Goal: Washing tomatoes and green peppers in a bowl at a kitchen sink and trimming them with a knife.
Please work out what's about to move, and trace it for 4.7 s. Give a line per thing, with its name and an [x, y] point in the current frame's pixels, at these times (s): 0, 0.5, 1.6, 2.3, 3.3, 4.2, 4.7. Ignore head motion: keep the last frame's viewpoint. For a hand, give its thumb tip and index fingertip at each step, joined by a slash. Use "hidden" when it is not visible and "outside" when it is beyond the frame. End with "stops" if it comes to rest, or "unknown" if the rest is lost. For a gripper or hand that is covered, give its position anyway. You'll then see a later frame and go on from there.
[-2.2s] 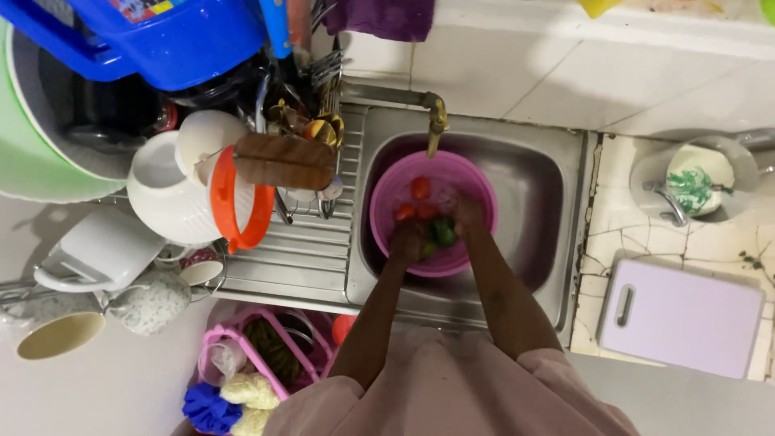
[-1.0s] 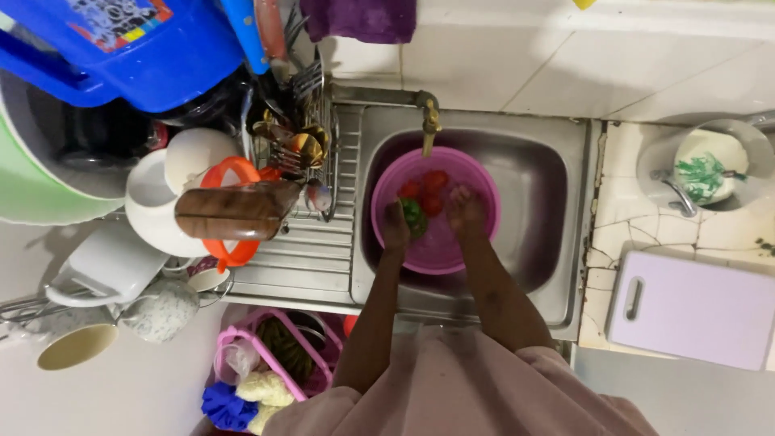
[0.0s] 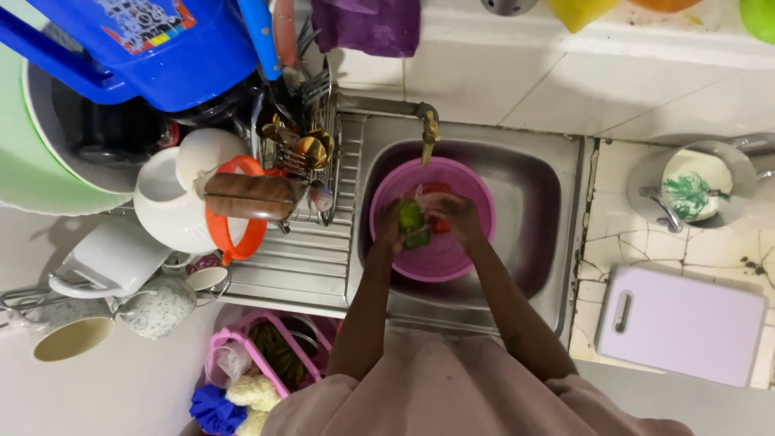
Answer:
green bell pepper: [411, 216] [395, 220] [399, 218] [399, 221] [397, 246] [404, 249] [390, 243]
left hand: [408, 191]/[400, 194] [384, 200]/[393, 207] [388, 203]/[388, 209] [396, 204]/[391, 206] [386, 227]/[390, 231] [395, 231]/[391, 234] [379, 228]/[378, 229]
right hand: [443, 197]/[434, 199] [415, 196]/[409, 206] [445, 188]/[441, 186] [408, 222]/[420, 212] [427, 205]/[434, 205] [399, 215]/[408, 201] [406, 242]/[395, 232]

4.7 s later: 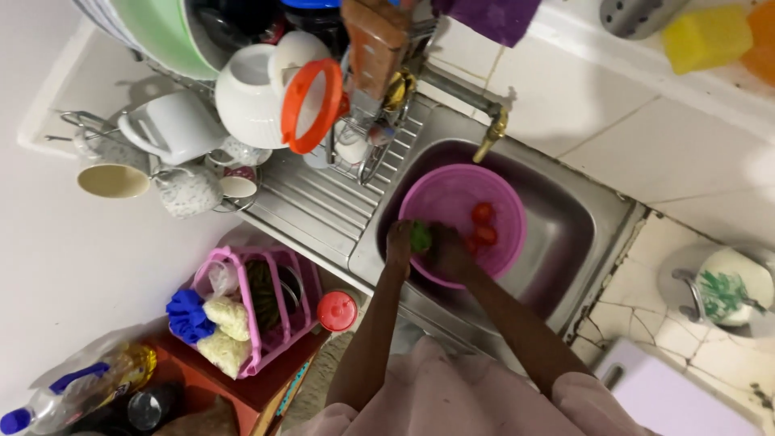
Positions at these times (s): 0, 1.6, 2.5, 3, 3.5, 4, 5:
green bell pepper: [419, 236] [461, 218] [451, 237] [440, 241] [450, 244] [451, 243] [450, 259]
green bell pepper: [454, 253] [454, 253] [454, 253] [454, 253] [454, 253] [454, 253] [476, 240]
left hand: [416, 217]/[413, 218] [461, 220]/[458, 225] [442, 231]/[427, 230] [432, 235]/[432, 235] [444, 225]/[435, 231] [450, 225]/[440, 230] [452, 234]/[446, 239]
right hand: [434, 242]/[426, 229] [465, 212]/[462, 211] [462, 236]/[462, 233] [476, 194]/[470, 198] [461, 204]/[454, 212] [495, 213]/[490, 216] [479, 234]/[485, 237]

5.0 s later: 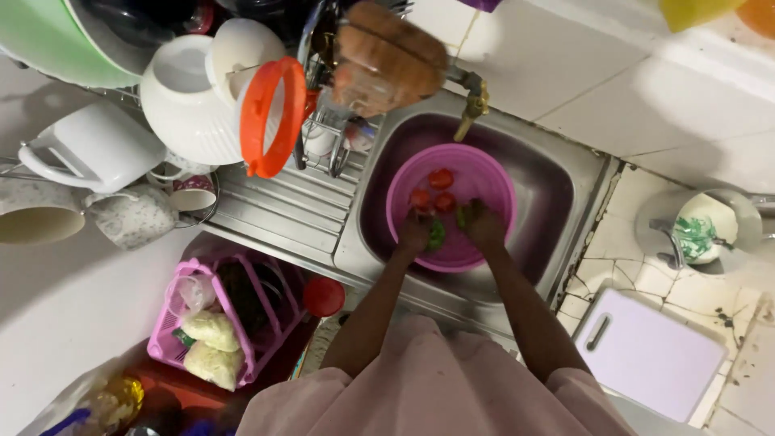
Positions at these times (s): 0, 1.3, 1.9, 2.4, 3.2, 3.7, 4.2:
green bell pepper: [465, 217] [486, 208] stops
pink plastic bowl: [451, 207] [451, 207] [451, 207] [451, 207] [453, 200] [438, 205] [436, 200]
lilac cutting board: [650, 355] [650, 355] [650, 355] [650, 355] [650, 355] [650, 355] [697, 387]
left hand: [433, 207]/[428, 213] [435, 223]/[429, 215] [412, 183]/[440, 175] [470, 220]/[472, 174] [416, 257]/[416, 216] [395, 250]/[394, 221] [402, 253]/[399, 215]
right hand: [462, 205]/[467, 205] [486, 182]/[480, 182] [413, 227]/[426, 194] [456, 192]/[463, 203] [484, 235]/[500, 219] [481, 249]/[502, 230] [564, 320]/[610, 319]

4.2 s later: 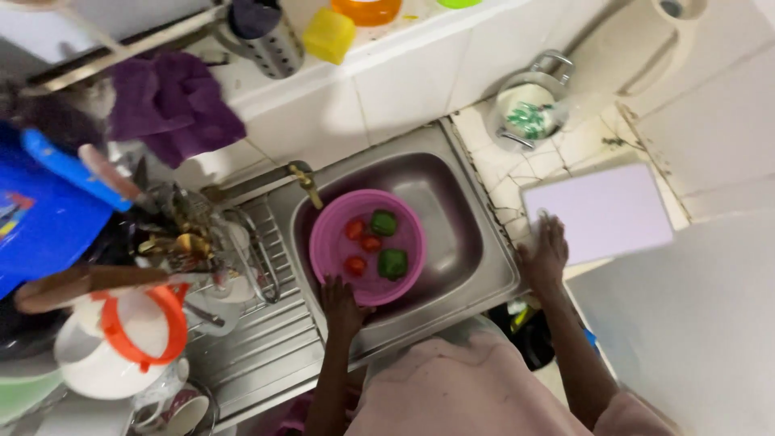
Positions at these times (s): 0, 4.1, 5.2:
blue-handled knife: [103, 190] [500, 292] [401, 244]
left hand: [376, 305]/[350, 281] [451, 274]/[463, 270] [320, 174]/[308, 155]
right hand: [518, 245]/[542, 216] [535, 303]/[518, 312] [401, 246]/[404, 270]

